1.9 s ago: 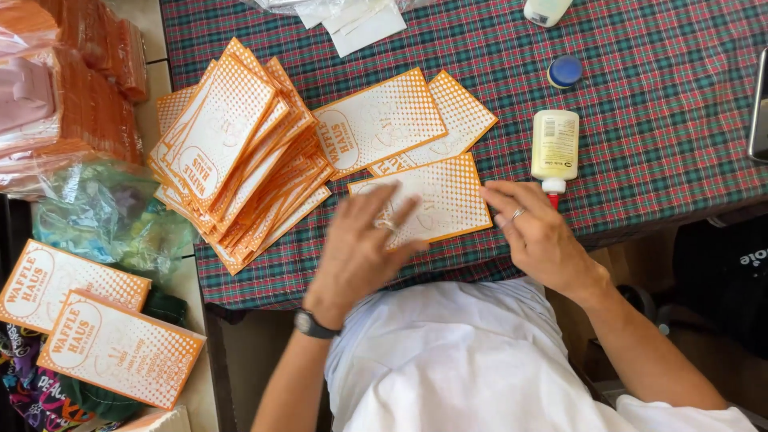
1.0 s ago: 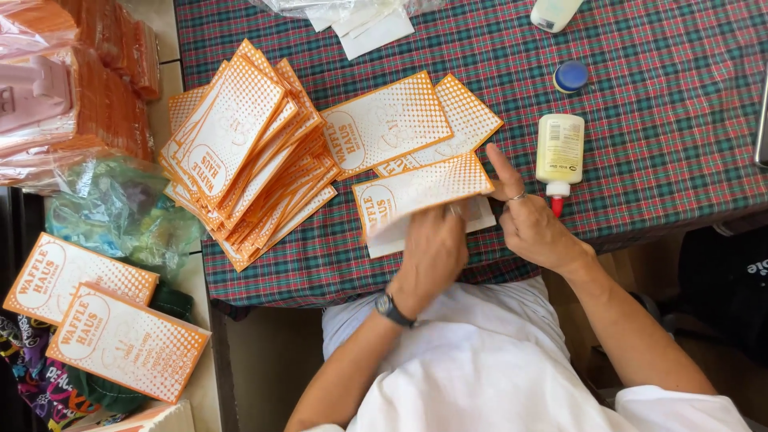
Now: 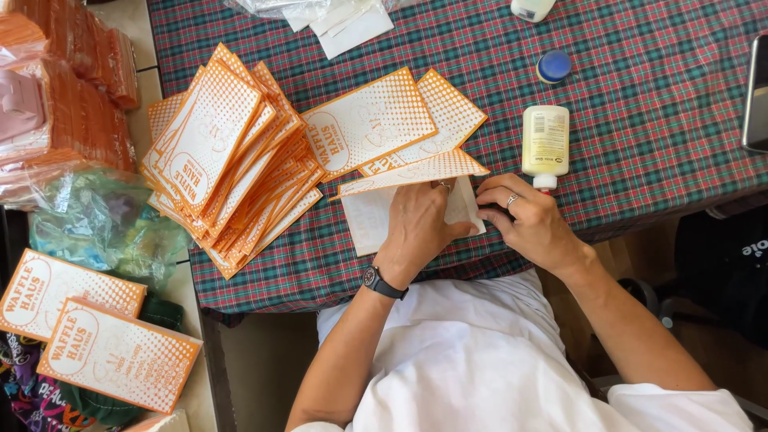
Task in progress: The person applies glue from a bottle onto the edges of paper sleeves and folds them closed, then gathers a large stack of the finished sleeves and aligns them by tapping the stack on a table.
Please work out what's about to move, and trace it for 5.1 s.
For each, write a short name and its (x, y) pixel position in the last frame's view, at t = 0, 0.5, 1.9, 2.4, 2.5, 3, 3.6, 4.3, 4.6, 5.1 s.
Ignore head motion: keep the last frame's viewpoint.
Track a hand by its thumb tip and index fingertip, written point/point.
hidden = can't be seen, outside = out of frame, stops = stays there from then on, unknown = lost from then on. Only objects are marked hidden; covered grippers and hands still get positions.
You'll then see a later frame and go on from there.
yellow glue bottle with red tip: (546, 145) (547, 145) (533, 182) (546, 188) (536, 193) (452, 225) (508, 184) (535, 161) stops
left hand: (476, 226)/(448, 189) (465, 208)/(438, 197) (466, 249)/(440, 158) (461, 223)/(439, 155) (460, 227)/(439, 160) (426, 202)/(431, 187) (438, 220)/(440, 209) (384, 252)/(390, 244) stops
right hand: (479, 209)/(474, 199) (541, 159)/(586, 104) (518, 199)/(537, 178) (534, 207)/(552, 178) (525, 209)/(544, 186) (445, 241)/(462, 224) (508, 197)/(517, 168) (472, 222)/(461, 221) (470, 224)/(462, 224) (468, 217)/(466, 217)

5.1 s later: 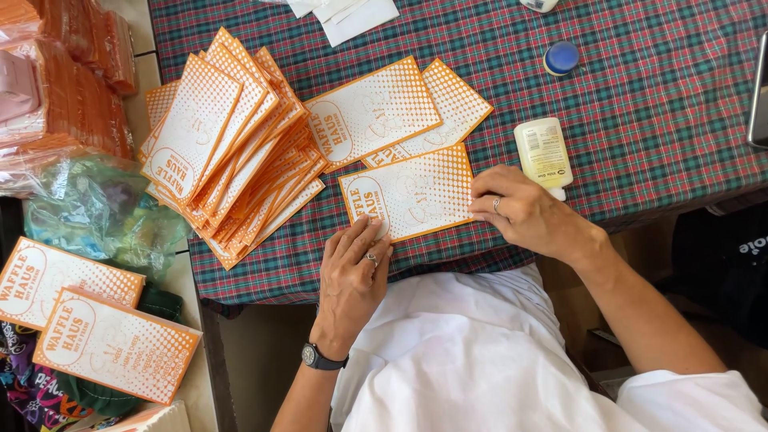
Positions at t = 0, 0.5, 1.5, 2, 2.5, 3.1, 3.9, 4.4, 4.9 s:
orange and white paper sleeve: (408, 194) (410, 194) (414, 209) (189, 92) (204, 114) stops
orange and white paper sleeve: (372, 113) (372, 113) (368, 114) (382, 117) (393, 153) (412, 187) (411, 192) (411, 191) (411, 199)
left hand: (391, 245)/(391, 238) (417, 205)/(412, 207) (430, 289)/(425, 198) (163, 139)/(153, 85) (406, 200)/(398, 155) (428, 236)/(416, 204) (438, 235)/(419, 203) (439, 238)/(417, 193) (391, 182)/(386, 181)
right hand: (473, 208)/(471, 209) (479, 219)/(452, 152) (416, 147)/(403, 112) (456, 165)/(432, 160) (438, 205)/(424, 166) (515, 185)/(482, 161) (501, 199)/(469, 173) (499, 199)/(482, 161) (478, 204)/(427, 197)

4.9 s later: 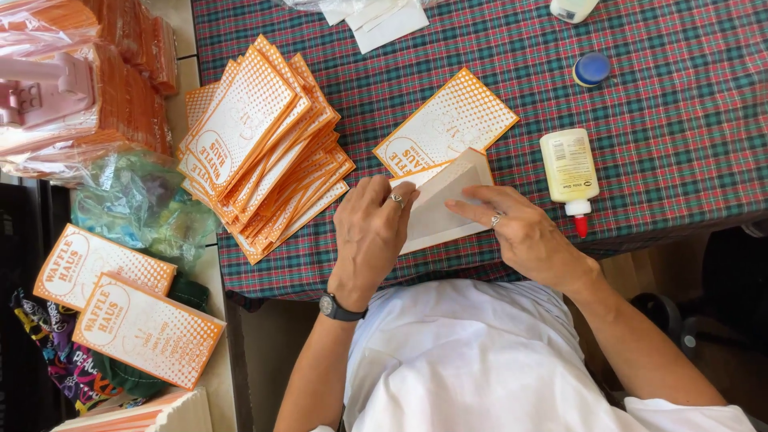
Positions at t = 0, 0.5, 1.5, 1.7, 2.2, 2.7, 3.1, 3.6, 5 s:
yellow glue bottle with red tip: (570, 169) (569, 169) (541, 136) (543, 137) (562, 188) (483, 223) (434, 233) (596, 155) (581, 156)
orange and white paper sleeve: (434, 206) (438, 196) (430, 193) (428, 192) (421, 175) (428, 195) (421, 177) (439, 200) (429, 203)
left hand: (416, 189)/(411, 188) (438, 228)/(447, 235) (479, 225)/(451, 162) (479, 226)/(449, 163) (484, 221)/(450, 164) (463, 177)/(461, 176) (442, 166)/(446, 196) (477, 219)/(459, 190) (411, 249)/(413, 237)
right hand: (501, 214)/(450, 205) (568, 175)/(589, 138) (523, 147)/(554, 130) (528, 147)/(556, 129) (556, 201)/(570, 179) (478, 236)/(495, 219) (431, 251)/(440, 223) (602, 142)/(623, 126) (494, 224)/(486, 219)

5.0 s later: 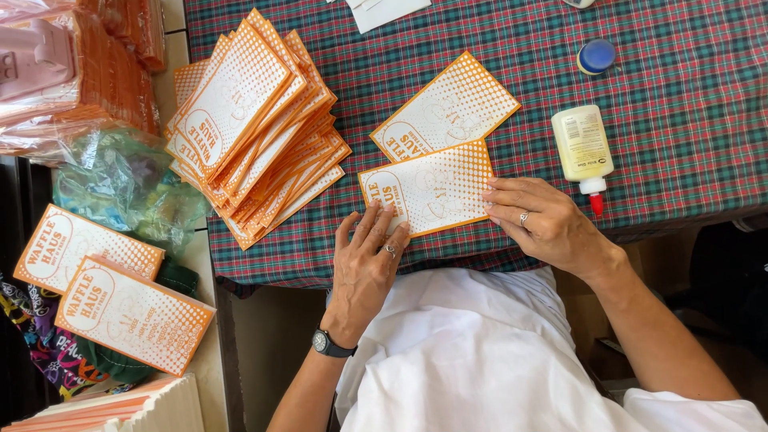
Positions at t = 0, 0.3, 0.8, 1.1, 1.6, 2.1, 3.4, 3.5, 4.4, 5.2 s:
orange and white paper sleeve: (426, 191) (427, 189) (428, 191) (427, 194) (430, 192) (431, 252) (248, 96) stops
orange and white paper sleeve: (445, 112) (445, 112) (445, 112) (445, 112) (445, 112) (418, 127) (427, 187) (431, 187) (452, 178) (439, 191)
left hand: (406, 237)/(408, 225) (410, 244)/(408, 227) (445, 200)/(439, 210) (461, 179)/(448, 145) (376, 199)/(356, 169) (426, 265)/(449, 234) (444, 259)/(431, 186) (448, 256)/(425, 180) (463, 189)/(452, 188) (451, 192)/(449, 184)
right hand: (491, 213)/(484, 208) (489, 207)/(486, 202) (495, 216)/(471, 147) (492, 215)/(470, 147) (496, 217)/(470, 144) (466, 177)/(463, 122) (529, 223)/(516, 186) (522, 219)/(503, 194) (507, 213)/(500, 202) (500, 207)/(499, 196)

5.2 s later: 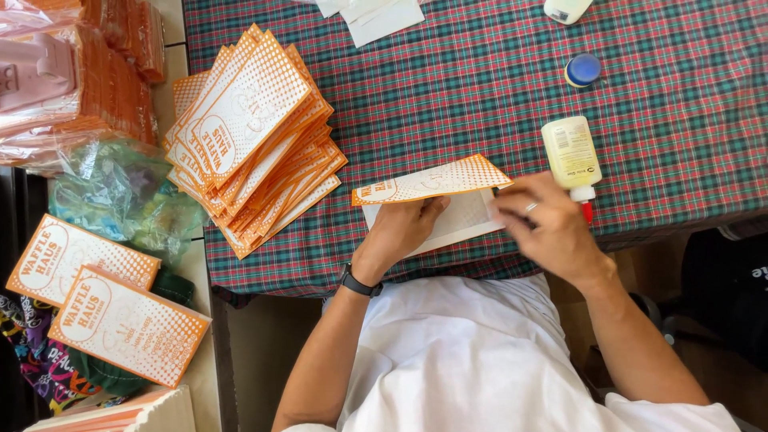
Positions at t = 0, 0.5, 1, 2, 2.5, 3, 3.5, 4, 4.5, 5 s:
yellow glue bottle with red tip: (572, 156) (583, 154) (549, 173) (569, 191) (511, 223) (446, 230) (564, 153) stops
orange and white paper sleeve: (431, 198) (420, 176) (417, 174) (418, 173) (417, 175) (414, 175) (416, 175) (421, 175) (440, 206) (434, 205)
left hand: (445, 200)/(442, 192) (478, 221)/(451, 161) (475, 222)/(452, 164) (484, 229)/(453, 164) (458, 189)/(446, 184) (443, 176)/(443, 204) (469, 213)/(455, 197) (472, 220)/(460, 198) (477, 288)/(479, 283) (409, 257)/(412, 245)
right hand: (492, 215)/(491, 204) (561, 177)/(576, 137) (533, 187)/(555, 169) (559, 205)/(575, 179) (501, 234)/(518, 219) (440, 249)/(447, 221) (564, 145)/(585, 104) (513, 151)/(497, 82) (530, 160)/(490, 154) (496, 224)/(488, 223)

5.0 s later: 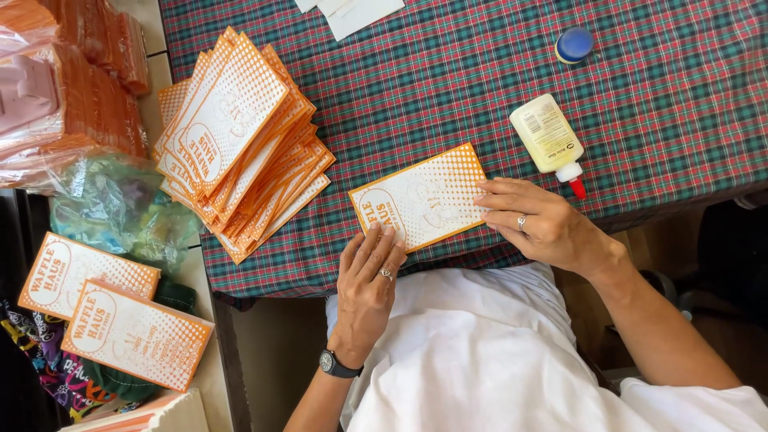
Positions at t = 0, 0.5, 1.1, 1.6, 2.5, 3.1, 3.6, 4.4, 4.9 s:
orange and white paper sleeve: (421, 199) (419, 200) (417, 199) (416, 202) (417, 202) (418, 200) (419, 203) (413, 202) (397, 254)
left hand: (401, 254)/(402, 241) (401, 252)/(398, 235) (396, 252)/(396, 233) (382, 245)/(385, 231) (378, 245)/(381, 229) (410, 235)/(430, 222) (414, 199)/(402, 164) (472, 237)/(418, 167) (401, 264)/(412, 223)
right hand: (487, 215)/(478, 215) (485, 217)/(477, 217) (483, 221)/(475, 217) (483, 221)/(475, 217) (484, 212)/(476, 210) (491, 222)/(454, 160) (496, 218)/(452, 156) (485, 221)/(450, 157) (432, 226)/(417, 190)

